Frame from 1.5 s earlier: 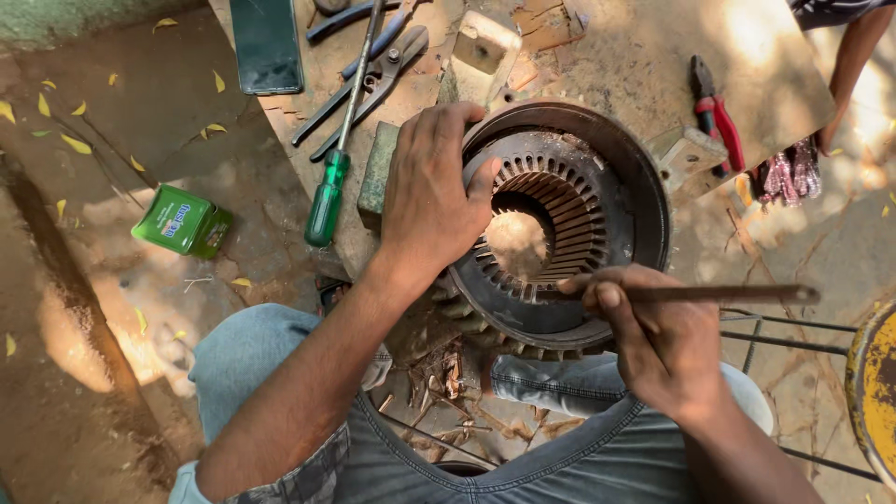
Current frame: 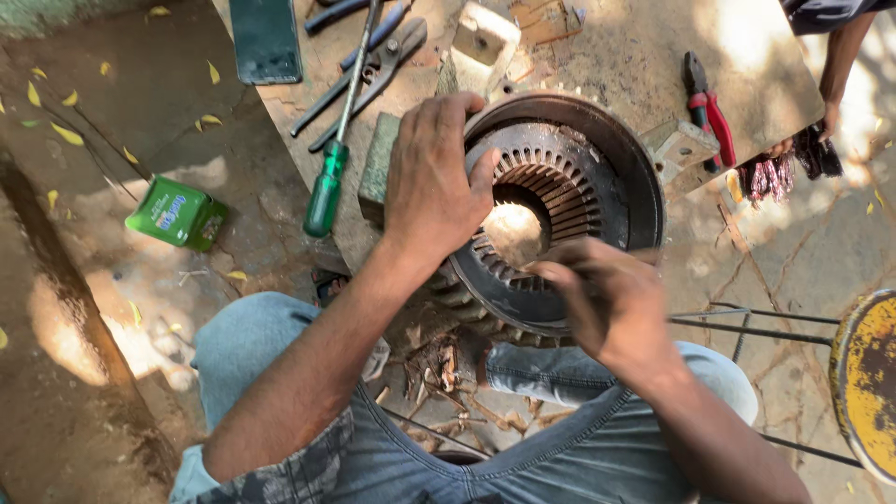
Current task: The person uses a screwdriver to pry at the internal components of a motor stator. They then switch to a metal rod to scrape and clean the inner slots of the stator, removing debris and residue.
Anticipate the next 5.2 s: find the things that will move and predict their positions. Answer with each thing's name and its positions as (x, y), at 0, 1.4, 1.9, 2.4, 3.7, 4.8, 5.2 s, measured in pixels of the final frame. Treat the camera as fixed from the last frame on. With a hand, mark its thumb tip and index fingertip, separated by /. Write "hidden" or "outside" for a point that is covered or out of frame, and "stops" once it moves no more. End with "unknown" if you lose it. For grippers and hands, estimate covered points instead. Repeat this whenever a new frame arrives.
rusty flat metal blade: (616, 262) (683, 271) (636, 253) (667, 251) (646, 242) (624, 267) (639, 269)
right hand: (569, 273)/(559, 269) (580, 273)/(579, 283) (581, 274)/(567, 279) (589, 262)/(573, 267) (574, 253)/(562, 256) (542, 261)/(546, 259) (550, 254)/(553, 243)

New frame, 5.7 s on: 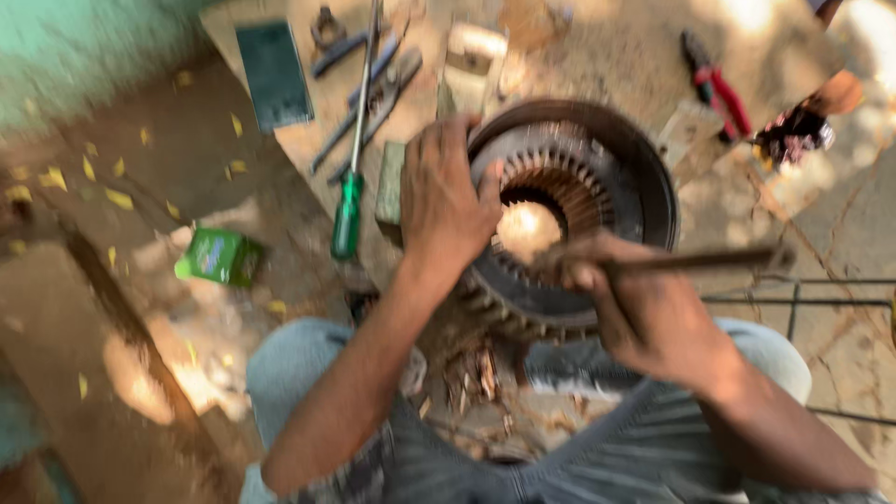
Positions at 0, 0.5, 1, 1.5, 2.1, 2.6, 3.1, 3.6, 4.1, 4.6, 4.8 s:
rusty flat metal blade: (658, 263) (696, 248) (600, 232) (584, 241) (502, 269) (503, 259) (499, 295) (550, 305) (563, 355) (539, 353) (524, 257)
left hand: (498, 169)/(473, 122) (496, 169)/(474, 121) (494, 169)/(473, 124) (505, 166)/(486, 126) (562, 263)/(570, 243) (538, 267)/(533, 256) (537, 274)/(540, 264) (572, 299)/(563, 283) (582, 332)/(562, 306) (573, 318)/(548, 301) (569, 263)/(547, 264)
right hand: (571, 263)/(559, 266) (571, 270)/(567, 285) (552, 268)/(542, 267) (543, 276)/(543, 275) (578, 179)/(614, 128) (574, 170)/(601, 122) (568, 176)/(602, 120) (566, 170)/(598, 115) (565, 176)/(595, 121) stops

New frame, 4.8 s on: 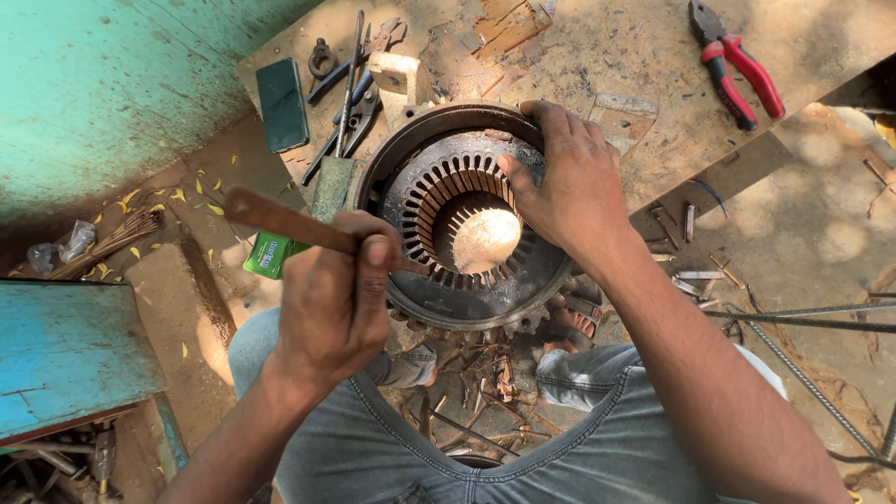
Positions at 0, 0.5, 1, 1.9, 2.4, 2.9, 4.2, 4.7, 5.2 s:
rusty flat metal blade: (333, 238) (419, 259) (409, 265) (344, 272) hidden hidden (410, 294) (399, 319) (368, 239)
left hand: (380, 245)/(384, 248) (421, 255)/(416, 255) (423, 264)/(420, 257) (401, 261)/(399, 258) unknown

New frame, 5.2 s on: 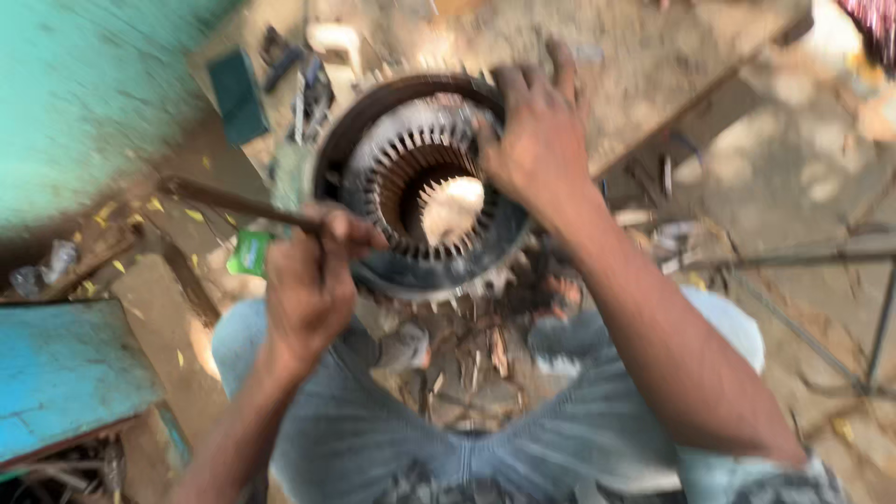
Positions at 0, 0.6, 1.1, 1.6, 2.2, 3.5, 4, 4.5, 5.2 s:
rusty flat metal blade: (277, 214) (278, 215) (277, 257) (223, 216) (302, 233) (365, 223) hidden hidden (372, 213)
left hand: (340, 230)/(353, 230) (330, 212)/(357, 230) (336, 228)/(357, 235) (305, 215)/(308, 213) (346, 233)/(336, 221) (385, 230)/(366, 205) (362, 226)/(349, 207) (363, 228)/(353, 213) (383, 237)/(369, 209)
right hand: (481, 127)/(501, 72) (486, 127)/(506, 71) (493, 133)/(515, 77) (487, 129)/(505, 71) (488, 131)/(507, 75) (487, 132)/(504, 78) (471, 124)/(501, 67) (466, 116)/(486, 59) (483, 121)/(501, 68)

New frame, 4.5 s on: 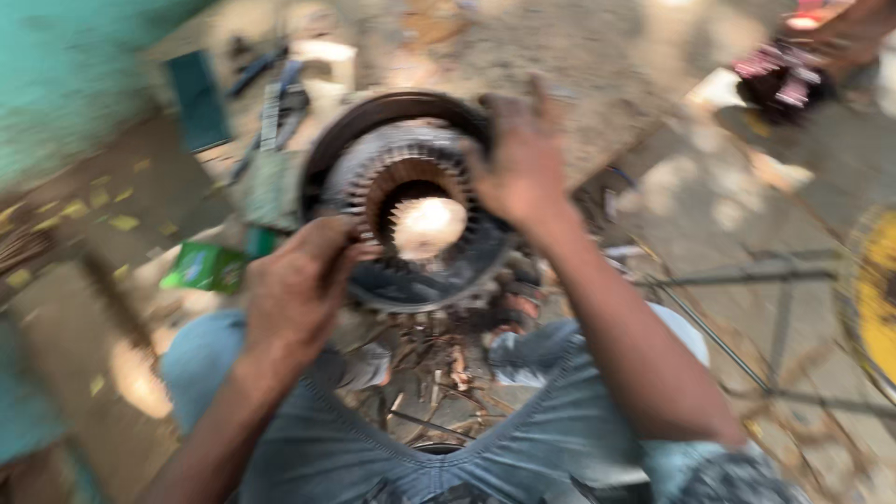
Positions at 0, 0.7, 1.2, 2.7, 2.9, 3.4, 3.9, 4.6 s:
rusty flat metal blade: hidden (378, 232) (371, 218) (415, 224) (413, 221) (423, 191) (415, 204) (400, 209)
left hand: (363, 245)/(353, 229) (388, 256)/(374, 228) (392, 259)/(379, 235) (323, 147)/(325, 141) (320, 144)/(315, 138) stops
right hand: (462, 144)/(485, 95) (478, 151)/(498, 104) (481, 152)/(498, 104) (390, 242)/(384, 231) (395, 234)/(383, 230) (394, 224)/(395, 228) (392, 222)/(386, 221) (380, 234)/(384, 244)

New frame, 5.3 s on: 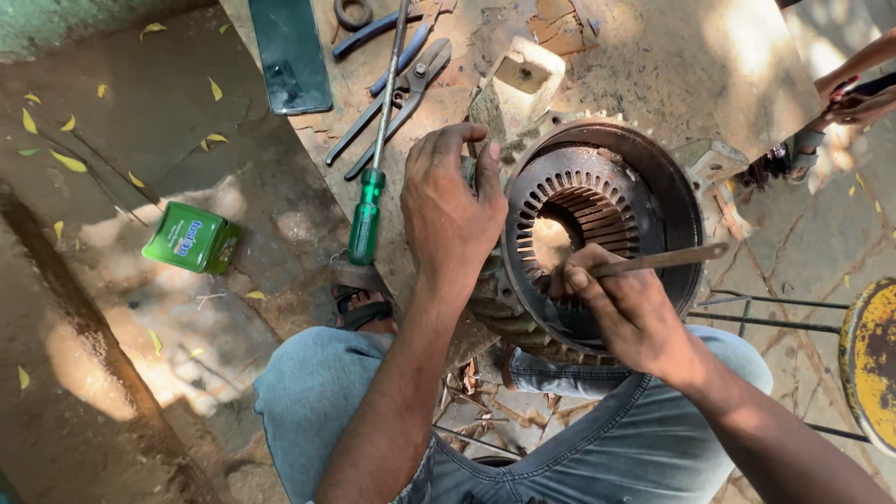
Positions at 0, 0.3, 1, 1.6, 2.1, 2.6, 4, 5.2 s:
rusty flat metal blade: (637, 263) (730, 250) (616, 241) (663, 268) (646, 269) (658, 264) (624, 248) (624, 228)
right hand: (594, 273)/(584, 285) (772, 249)/(736, 254) (573, 256)/(562, 261) (595, 261)/(586, 285) (593, 277)/(576, 280) (608, 277)/(582, 289) (578, 258)/(563, 260) (586, 247)/(564, 279)

